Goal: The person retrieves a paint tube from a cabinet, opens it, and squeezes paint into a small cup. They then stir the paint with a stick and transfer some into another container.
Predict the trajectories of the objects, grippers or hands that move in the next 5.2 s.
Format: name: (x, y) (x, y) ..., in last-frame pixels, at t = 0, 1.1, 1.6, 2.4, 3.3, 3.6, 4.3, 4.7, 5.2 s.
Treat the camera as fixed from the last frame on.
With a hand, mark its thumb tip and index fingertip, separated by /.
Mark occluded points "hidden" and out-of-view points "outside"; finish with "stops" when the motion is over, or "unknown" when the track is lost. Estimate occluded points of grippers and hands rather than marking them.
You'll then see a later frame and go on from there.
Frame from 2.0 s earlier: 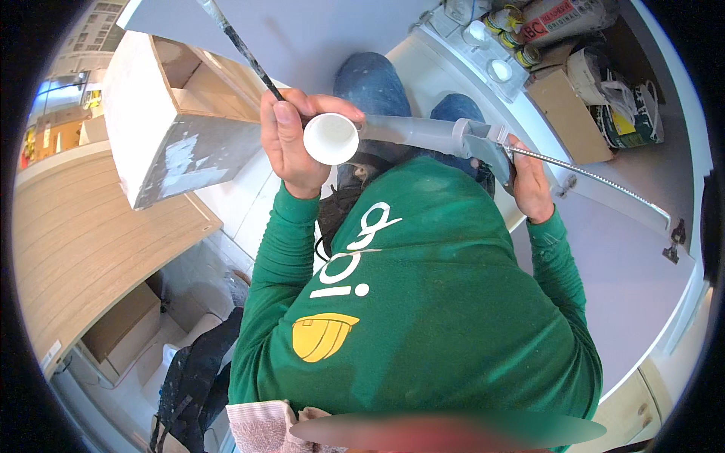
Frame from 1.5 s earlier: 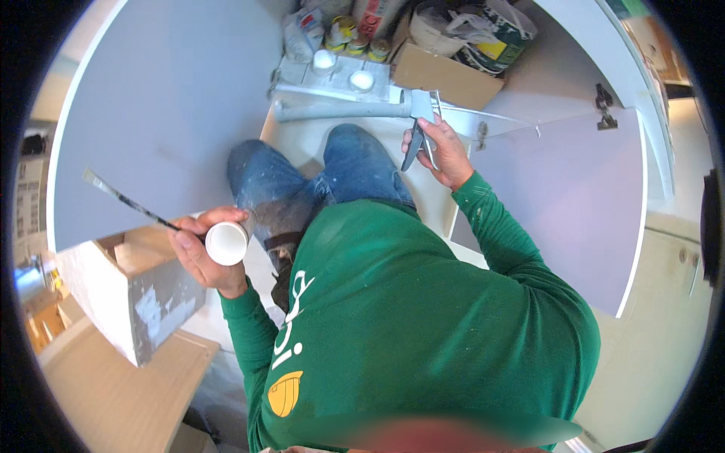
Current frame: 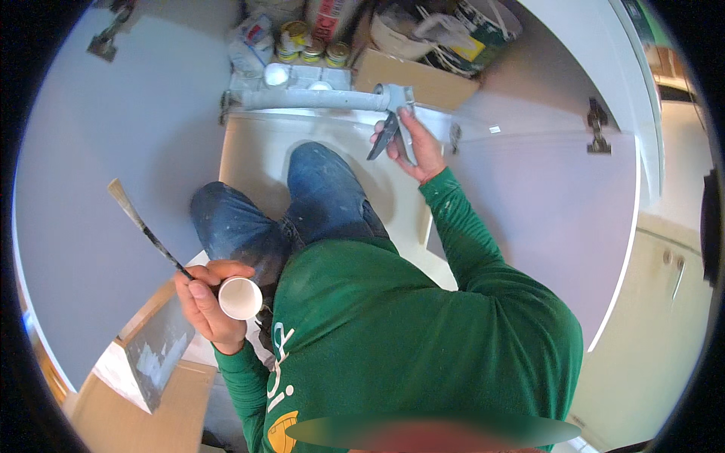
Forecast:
grey caulking gun: (353, 101) (243, 124) (384, 101) (335, 120) hidden hidden hidden hidden hidden
white sealant cartridge tube: (241, 298) (218, 292) (215, 262) (225, 283) (234, 313) (237, 305) (247, 270) (245, 259) (225, 328)
thin black-handled paintbrush: (155, 241) (136, 238) (143, 203) (155, 215) (153, 240) (162, 228) (190, 181) (193, 168) (156, 245)
left hand: (187, 283)/(208, 279) (158, 278)/(175, 267) (160, 243)/(176, 236) (175, 263)/(194, 261) (182, 291)/(205, 291) (185, 280)/(209, 281) (204, 243)/(228, 248) (205, 230)/(225, 237) (176, 300)/(200, 299)
right hand: (405, 107)/(385, 112) (298, 167)/(293, 189) (360, 173)/(359, 183) (355, 163)/(358, 167) outside outside outside outside (336, 155)/(346, 124)

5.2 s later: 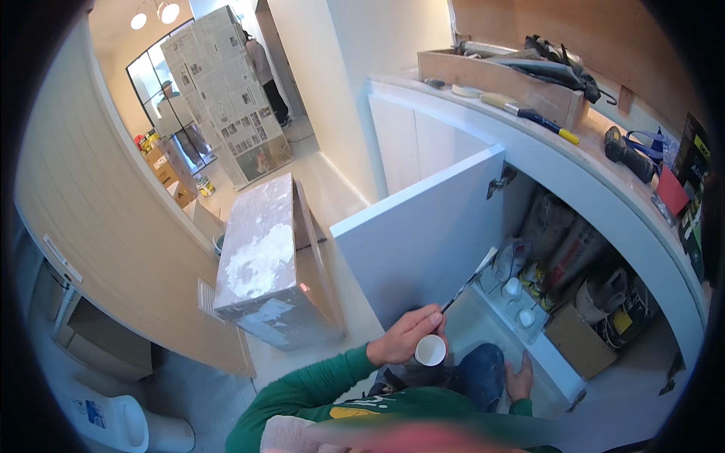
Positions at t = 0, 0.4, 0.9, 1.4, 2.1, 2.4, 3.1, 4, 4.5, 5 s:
white sealant cartridge tube: (429, 352) (435, 371) (130, 293) (88, 216) (183, 110) (234, 81) (215, 88) (205, 90) (191, 108) (181, 116)
thin black-handled paintbrush: (463, 288) (511, 285) (211, 181) (117, 155) (194, 86) (234, 68) (224, 65) (215, 102) (192, 112) (179, 121)
white cabinet door: (421, 240) (421, 240) (421, 240) (444, 241) (478, 184) (478, 184) hidden hidden hidden hidden
left hand: (438, 313)/(437, 329) (455, 316)/(450, 347) (164, 207)/(175, 255) (96, 183)/(101, 199) (180, 97)/(189, 107) (224, 75)/(234, 82) (201, 90)/(212, 93) (190, 94)/(195, 95) (183, 105)/(181, 108) (173, 114)/(172, 116)
right hand: (512, 356)/(530, 342) (461, 402)/(479, 379) (415, 422)/(422, 406) (371, 308)/(398, 306) (394, 215)/(401, 216) (296, 86)/(289, 80) (228, 59)/(225, 64) (220, 101)/(212, 105) (198, 113)/(193, 113) (187, 120)/(182, 121)

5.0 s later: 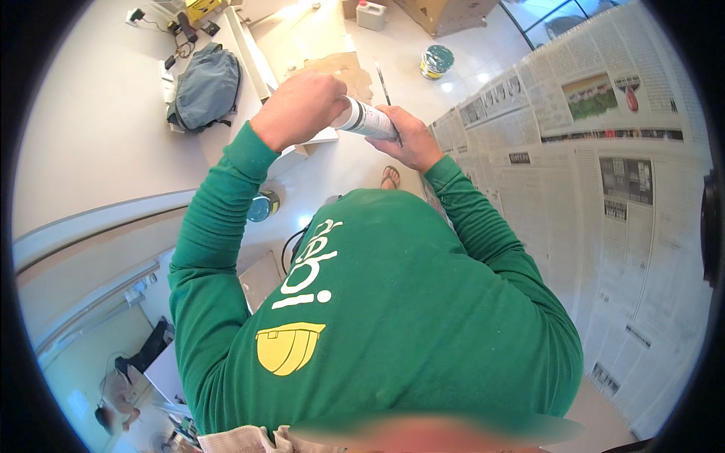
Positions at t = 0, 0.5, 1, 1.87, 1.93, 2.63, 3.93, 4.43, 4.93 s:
white sealant cartridge tube: (369, 121) (371, 89) (355, 88) (369, 77) (367, 80) (361, 90) (286, 74) (317, 29) outside
thin black-handled paintbrush: (385, 93) (394, 61) (374, 55) (373, 41) (370, 41) (360, 51) (289, 40) (314, 3) outside
left hand: (336, 105)/(328, 105) (332, 81)/(333, 81) (321, 81)/(327, 78) (317, 113)/(315, 104) (319, 108)/(315, 100) (330, 122)/(330, 127) (272, 94)/(277, 95) (311, 43)/(309, 56) outside
right hand: (372, 138)/(376, 110) (388, 107)/(388, 81) (384, 100)/(378, 75) (392, 93)/(376, 66) (392, 93)/(373, 67) (391, 94)/(369, 73) (317, 75)/(296, 63) (346, 25)/(329, 21) (412, 1)/outside

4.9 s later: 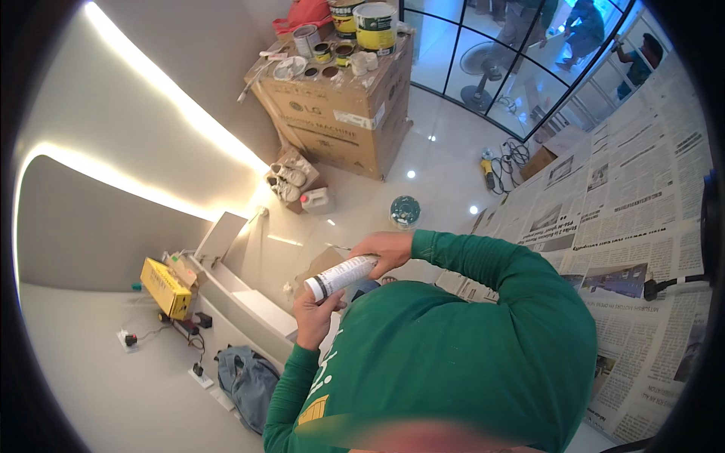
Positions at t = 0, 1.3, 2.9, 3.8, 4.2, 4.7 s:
white sealant cartridge tube: (346, 275) (386, 145) (435, 129) (512, 81) (508, 62) (504, 59)
thin black-handled paintbrush: (343, 249) (406, 133) (452, 125) (505, 83) (522, 69) (519, 65)
left hand: (338, 292)/(339, 287) (373, 145)/(371, 149) (423, 125)/(421, 128) (502, 73)/(502, 77) (501, 55)/(502, 58) (495, 51)/(493, 54)
right hand: (374, 277)/(351, 267) (403, 167)/(399, 149) (444, 149)/(441, 137) (513, 93)/(514, 88) (510, 73)/(513, 71) (508, 72)/(511, 68)

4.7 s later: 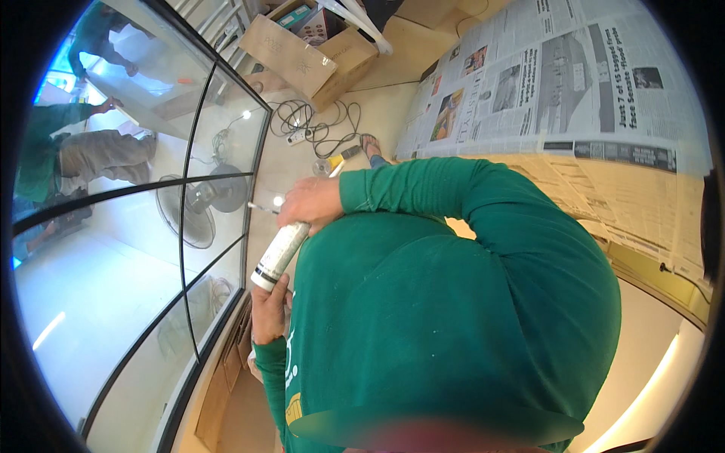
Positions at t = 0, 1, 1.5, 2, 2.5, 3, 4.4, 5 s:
white sealant cartridge tube: (282, 250) (321, 203) (322, 218) (317, 254) (334, 294) (332, 240) (479, 325) (512, 303)
thin black-handled paintbrush: (266, 210) (294, 167) (293, 206) (294, 243) (314, 286) hidden (472, 348) (515, 324)
left hand: (286, 276)/(287, 273) (332, 227)/(331, 238) (330, 255)/(322, 256) (331, 285)/(324, 290) (358, 309)/(353, 307) (442, 297)/(444, 294) (506, 336)/(498, 333) (514, 294)/(512, 293)
right hand: (310, 235)/(292, 229) (342, 183)/(324, 180) (348, 194)/(326, 198) (334, 241)/(315, 245) (341, 276)/(328, 286) (344, 229)/(325, 219) (474, 321)/(477, 335) (507, 314)/(515, 318)

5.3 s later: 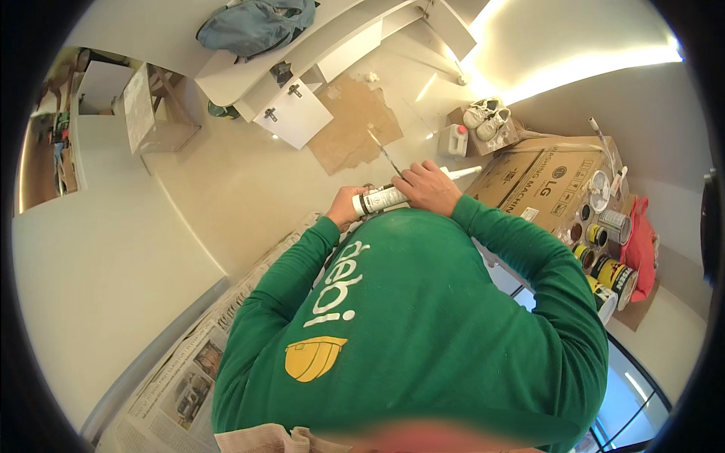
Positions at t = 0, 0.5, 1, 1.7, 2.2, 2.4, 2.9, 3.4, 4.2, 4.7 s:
white sealant cartridge tube: (387, 197) (416, 158) (464, 126) (431, 105) (490, 88) (488, 85) (462, 92) (452, 100) (441, 102) (439, 105)
thin black-handled paintbrush: (387, 156) (412, 117) (458, 96) (447, 76) (514, 67) (510, 66) (479, 61) (463, 71) (446, 79) (444, 79)
left hand: (374, 197)/(379, 197) (407, 169)/(407, 164) (453, 122)/(450, 118) (415, 101)/(418, 104) (451, 74)/(467, 71) (450, 85)/(464, 78) (434, 95)/(430, 89) (425, 104)/(419, 99) (421, 109)/(418, 97) (404, 102)/(396, 89)
right hand: (410, 200)/(398, 181) (442, 156)/(427, 137) (466, 144)/(457, 116) (445, 121)/(444, 93) (484, 99)/(498, 71) (483, 101)/(493, 70) (460, 112)/(465, 82) (457, 125)/(455, 91) (454, 128)/(445, 95) (454, 127)/(445, 98)

